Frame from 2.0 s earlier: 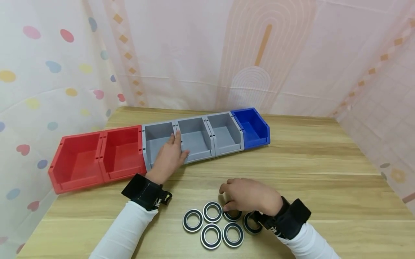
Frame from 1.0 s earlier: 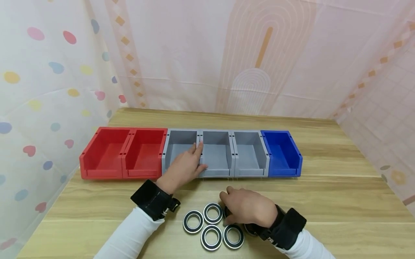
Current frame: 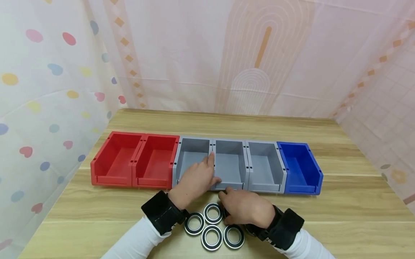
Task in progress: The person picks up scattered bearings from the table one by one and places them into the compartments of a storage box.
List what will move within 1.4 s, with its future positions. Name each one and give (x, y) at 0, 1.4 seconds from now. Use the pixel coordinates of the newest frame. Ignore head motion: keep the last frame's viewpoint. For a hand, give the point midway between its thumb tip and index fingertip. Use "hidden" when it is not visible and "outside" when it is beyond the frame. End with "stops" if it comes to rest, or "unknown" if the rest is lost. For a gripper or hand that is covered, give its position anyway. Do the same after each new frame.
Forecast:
steel bearing with black seal: (228, 213) (240, 183)
left hand: (207, 166) (171, 151)
right hand: (214, 212) (225, 185)

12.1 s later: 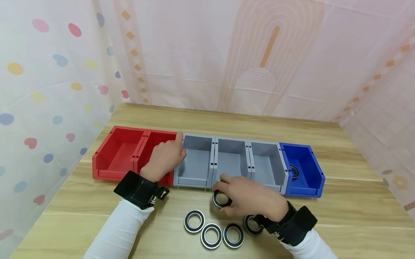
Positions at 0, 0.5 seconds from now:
steel bearing with black seal: (222, 198) (234, 182)
right hand: (208, 199) (218, 184)

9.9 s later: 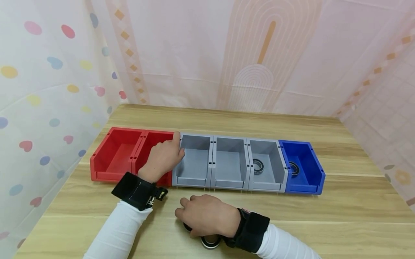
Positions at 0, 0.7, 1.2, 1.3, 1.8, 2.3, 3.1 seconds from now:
steel bearing with black seal: (191, 223) (191, 223) (191, 219) (192, 218) (195, 208) (206, 188) (223, 166)
right hand: (177, 225) (179, 224) (180, 220) (180, 219) (184, 210) (192, 191) (207, 168)

